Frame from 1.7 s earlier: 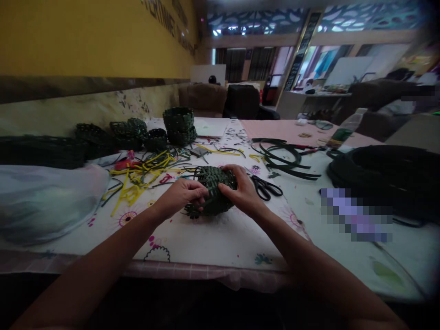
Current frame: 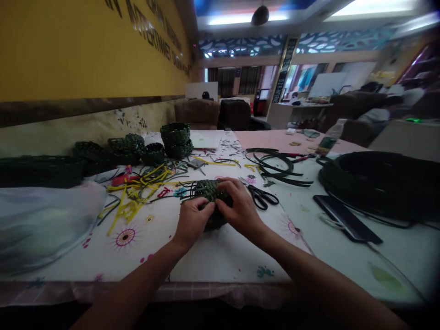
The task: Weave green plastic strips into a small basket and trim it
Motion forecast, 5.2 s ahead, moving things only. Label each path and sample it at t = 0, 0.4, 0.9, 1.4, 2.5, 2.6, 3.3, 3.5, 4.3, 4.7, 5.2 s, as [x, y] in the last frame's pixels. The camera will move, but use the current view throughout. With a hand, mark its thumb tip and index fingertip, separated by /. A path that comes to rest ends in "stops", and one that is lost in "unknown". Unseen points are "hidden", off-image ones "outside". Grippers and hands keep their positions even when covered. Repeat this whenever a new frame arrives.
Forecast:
small dark green woven basket with loose strip ends: [210, 202] [217, 199] [211, 195] [209, 194] [206, 195] [204, 192] [209, 202] stops
left hand: [216, 202]/[211, 214] [229, 207]/[221, 221] [226, 209]/[221, 222] [221, 214]/[221, 220] [218, 210]/[215, 219] [215, 207]/[213, 216] [197, 196]/[196, 207] [198, 195]/[195, 206] [201, 198]/[195, 211] [200, 195]/[198, 197] [205, 197]/[202, 198]
right hand: [221, 198]/[218, 190] [234, 202]/[232, 207] [232, 203]/[230, 206] [228, 204]/[228, 206] [225, 203]/[226, 205] [223, 202]/[223, 205] [218, 186]/[215, 180] [217, 186]/[215, 181] [218, 188]/[216, 182] [217, 188]/[216, 182] [212, 199]/[214, 183]

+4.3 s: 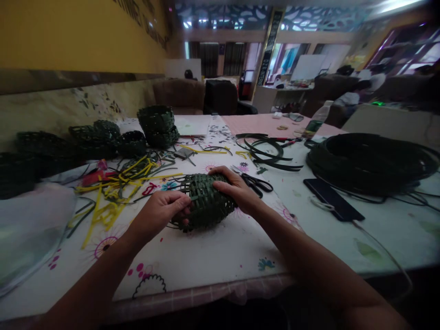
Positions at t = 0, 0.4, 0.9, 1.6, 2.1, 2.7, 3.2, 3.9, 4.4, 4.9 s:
left hand: [194, 199]/[188, 213] [193, 194]/[191, 197] [199, 196]/[196, 197] [194, 202]/[192, 195] [196, 197]/[194, 211] [202, 197]/[190, 212] [201, 199]/[192, 217] [200, 201]/[191, 216] [199, 205]/[202, 200] [203, 199]/[209, 199]
right hand: [214, 183]/[210, 177] [212, 184]/[209, 176] [207, 197]/[208, 178] [208, 198]/[207, 182] [215, 198]/[214, 182] [217, 198]/[215, 181] [215, 199]/[214, 182] [215, 198]/[213, 183] [213, 201]/[209, 185] [217, 198]/[213, 182]

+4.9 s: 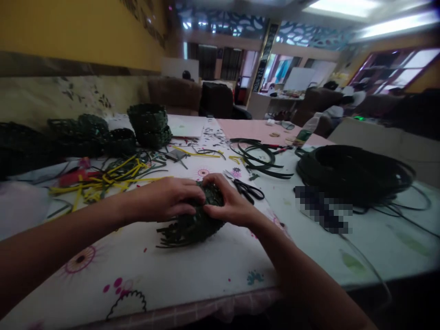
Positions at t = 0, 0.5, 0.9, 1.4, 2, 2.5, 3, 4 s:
left hand: [191, 208]/[197, 208] [185, 214]/[193, 212] [188, 209]/[195, 208] [186, 209]/[180, 230] [192, 212]/[184, 229] [191, 209]/[180, 228] [190, 215]/[180, 237] [191, 210]/[181, 232]
right hand: [205, 207]/[202, 189] [206, 208]/[202, 193] [206, 206]/[203, 188] [207, 207]/[205, 188] [208, 207]/[205, 189] [208, 208]/[205, 190] [205, 212]/[204, 192] [208, 197]/[204, 191]

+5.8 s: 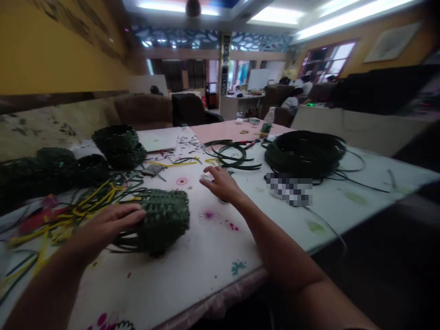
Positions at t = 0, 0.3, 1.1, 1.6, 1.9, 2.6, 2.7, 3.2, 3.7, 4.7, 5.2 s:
small dark green woven basket with loose strip ends: [160, 220] [154, 215] [155, 217] [134, 223] [138, 222] [140, 217] [145, 217] [142, 218] [143, 216] stops
black-handled scissors: hidden [218, 189] [208, 200] [197, 212] [192, 216] [191, 214] [194, 208] [188, 213] [183, 212] [177, 214] [177, 206]
left hand: [146, 212]/[140, 222] [140, 202]/[139, 207] [132, 209]/[142, 203] [117, 208]/[126, 200] [123, 207]/[130, 201] [131, 204]/[134, 199] [134, 204]/[138, 199] [131, 203]/[131, 198] [127, 201]/[128, 198] [128, 201]/[123, 200] [129, 203]/[124, 201]
right hand: [200, 182]/[203, 174] [219, 194]/[218, 184] unknown

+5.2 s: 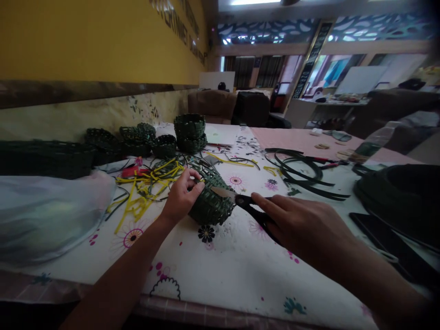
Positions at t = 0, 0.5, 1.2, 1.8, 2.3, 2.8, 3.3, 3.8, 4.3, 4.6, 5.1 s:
small dark green woven basket with loose strip ends: [210, 197] [210, 198] [209, 197] [209, 195] [210, 196] [204, 198] [201, 200] [195, 204] [195, 207] [193, 208] [192, 215]
black-handled scissors: [247, 205] [242, 214] [244, 214] [243, 213] [244, 214] [242, 215] [239, 211] [262, 200] [270, 207] stops
left hand: [204, 184]/[199, 181] [203, 182]/[198, 180] [204, 182]/[202, 189] [206, 181]/[192, 191] [207, 181]/[195, 192] [204, 188]/[195, 196] [202, 190]/[187, 201] [185, 200]/[180, 205] [181, 209]/[187, 207] [178, 207]/[177, 216] [174, 211]/[168, 226]
right hand: [269, 214]/[253, 199] [256, 224]/[246, 208] [257, 221]/[249, 206] [253, 223]/[245, 207] [252, 223]/[245, 208] [252, 222]/[241, 207] [254, 217]/[243, 203] [270, 207]/[265, 202] [225, 223]/[226, 177] [214, 231]/[209, 177] [209, 236]/[208, 183]

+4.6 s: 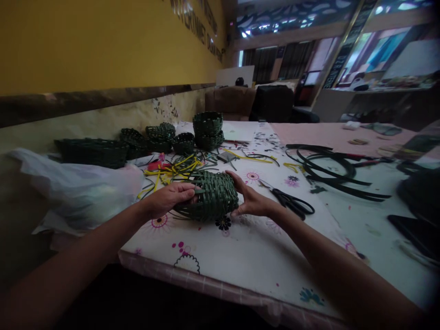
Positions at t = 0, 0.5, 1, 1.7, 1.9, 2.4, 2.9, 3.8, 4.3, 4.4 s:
small dark green woven basket with loose strip ends: [211, 195] [210, 200] [213, 203] [210, 208] [211, 208] [211, 209] [210, 211] [212, 218] stops
left hand: [199, 192]/[197, 201] [196, 195]/[190, 208] [199, 200]/[184, 215] [197, 211]/[192, 221] [193, 206]/[188, 221] [198, 208]/[186, 225] [198, 207]/[180, 223] [200, 214]/[181, 228] [209, 216]/[185, 231] [208, 216]/[184, 230]
right hand: [230, 217]/[226, 169] [226, 221]/[225, 174] [226, 226]/[225, 176] [226, 230]/[224, 179] [227, 232]/[223, 179] [227, 233]/[222, 181] [228, 238]/[222, 178] [224, 244]/[211, 194] stops

